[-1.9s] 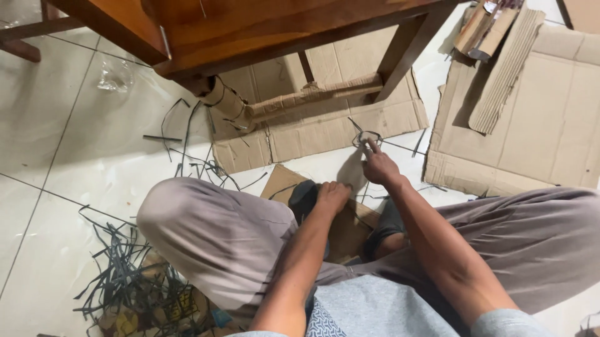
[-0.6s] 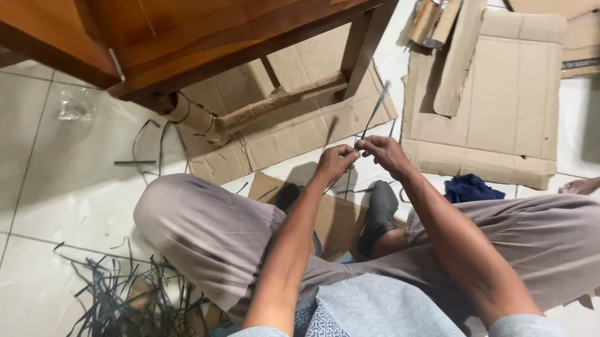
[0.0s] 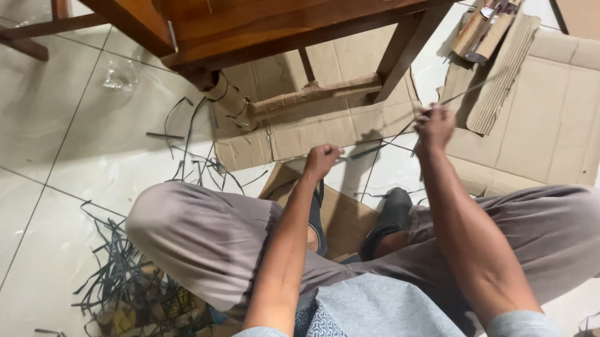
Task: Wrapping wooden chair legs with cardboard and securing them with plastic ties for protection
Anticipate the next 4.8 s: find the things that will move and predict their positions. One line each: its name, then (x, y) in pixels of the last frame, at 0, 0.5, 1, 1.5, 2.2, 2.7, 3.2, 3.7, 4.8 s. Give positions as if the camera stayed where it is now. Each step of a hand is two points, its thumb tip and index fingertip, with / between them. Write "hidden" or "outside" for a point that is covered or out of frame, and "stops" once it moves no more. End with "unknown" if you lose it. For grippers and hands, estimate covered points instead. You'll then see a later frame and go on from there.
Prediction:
wide black plastic strap: (411, 124) (327, 117) (319, 161) stops
thin black plastic tie: hidden hidden hidden (233, 182) (243, 188) (254, 187) (281, 177) (302, 167) (339, 107)
left hand: (341, 151)/(341, 151) (317, 157)/(316, 157) (249, 190)/(247, 183) (237, 184)/(225, 179) (267, 178)/(265, 173) (284, 183)/(286, 180) (290, 180)/(292, 176) (294, 176)/(296, 173) (338, 101)/(339, 86)
right hand: (439, 103)/(435, 103) (318, 141)/(319, 134) (264, 179)/(261, 171) (269, 196)/(265, 186) (251, 161)/(259, 173) (265, 167)/(266, 166) (289, 135)/(292, 136) (323, 122)/(325, 128) (351, 82)/(345, 92)

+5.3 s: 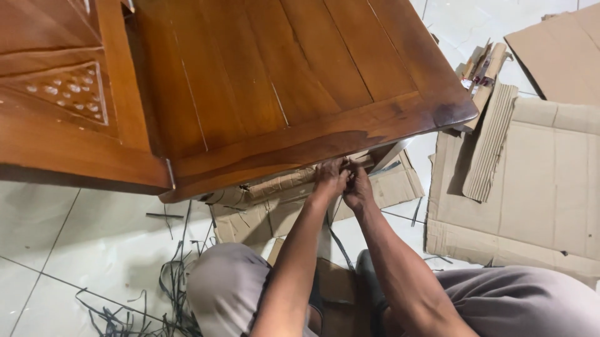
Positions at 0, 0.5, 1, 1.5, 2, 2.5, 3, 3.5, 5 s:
thin black plastic tie: (345, 176) (345, 183) (346, 181) (350, 179) (349, 165) (348, 163) (345, 163) (344, 165) (347, 171)
left hand: (347, 172)/(345, 163) (349, 157)/(345, 157) (347, 159)/(346, 164) (350, 161)/(350, 162) (349, 163)/(353, 161) (351, 165)/(352, 164) (347, 173)/(350, 169) (349, 174)/(351, 172) (352, 169)/(352, 167)
right hand: (348, 156)/(348, 161) (348, 162)/(351, 172) (346, 159)/(348, 170) (357, 178)/(357, 186) (352, 164)/(353, 167) (350, 152)/(349, 155) (352, 154)/(352, 155) (349, 151)/(350, 156) (347, 171)/(350, 164)

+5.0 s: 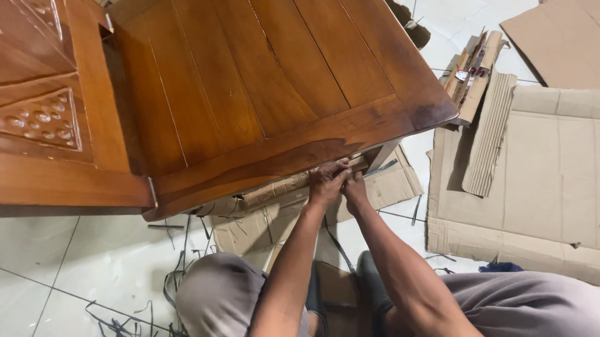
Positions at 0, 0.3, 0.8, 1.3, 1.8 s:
right hand: (345, 173)/(348, 165) (343, 172)/(344, 169) (354, 177)/(357, 171) (344, 175)/(342, 175) (350, 177)/(347, 183)

